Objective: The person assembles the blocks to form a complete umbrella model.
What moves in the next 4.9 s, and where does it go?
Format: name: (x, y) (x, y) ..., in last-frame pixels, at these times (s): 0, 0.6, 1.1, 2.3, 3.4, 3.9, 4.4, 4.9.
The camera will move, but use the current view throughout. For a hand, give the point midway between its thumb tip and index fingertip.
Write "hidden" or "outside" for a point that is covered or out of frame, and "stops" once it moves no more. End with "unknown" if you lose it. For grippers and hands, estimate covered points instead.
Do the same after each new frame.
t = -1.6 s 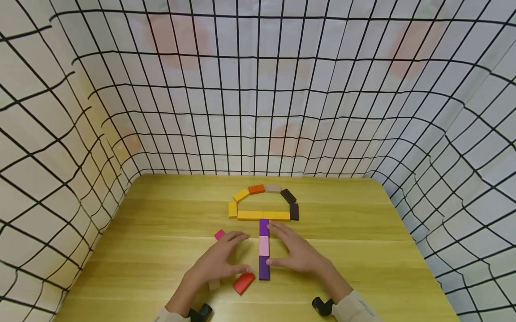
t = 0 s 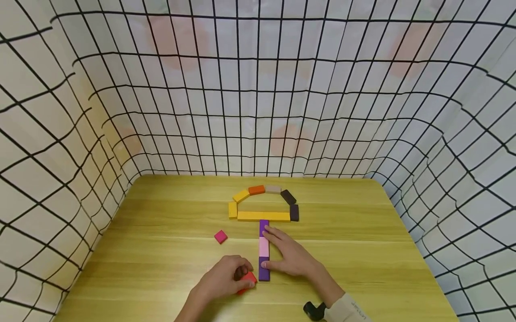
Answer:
red rectangular block: (248, 282) (250, 284) (251, 286) (252, 290) stops
left hand: (258, 278) (261, 281) (262, 282) (263, 284) (263, 283) (255, 273) (231, 268) (227, 275)

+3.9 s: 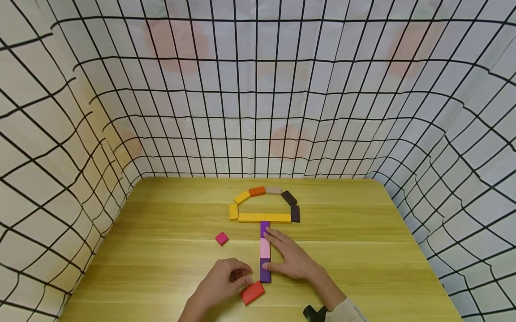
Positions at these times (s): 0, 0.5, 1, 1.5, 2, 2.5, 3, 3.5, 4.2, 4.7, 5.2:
natural wood rectangular block: (213, 274) (213, 274) (215, 279) (229, 277) (231, 278) (233, 280) stops
left hand: (256, 275) (232, 270) (228, 277) (241, 276) (242, 278) (245, 282) (246, 283) (246, 283) (247, 281) (235, 254) (231, 240)

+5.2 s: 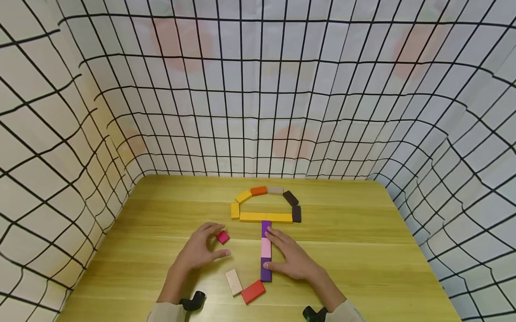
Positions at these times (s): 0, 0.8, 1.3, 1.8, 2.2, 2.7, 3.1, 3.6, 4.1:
small magenta cube: (223, 237) (225, 238) (225, 238) (230, 246) (233, 256) (232, 260) stops
left hand: (232, 238) (231, 238) (230, 240) (234, 246) (236, 255) stops

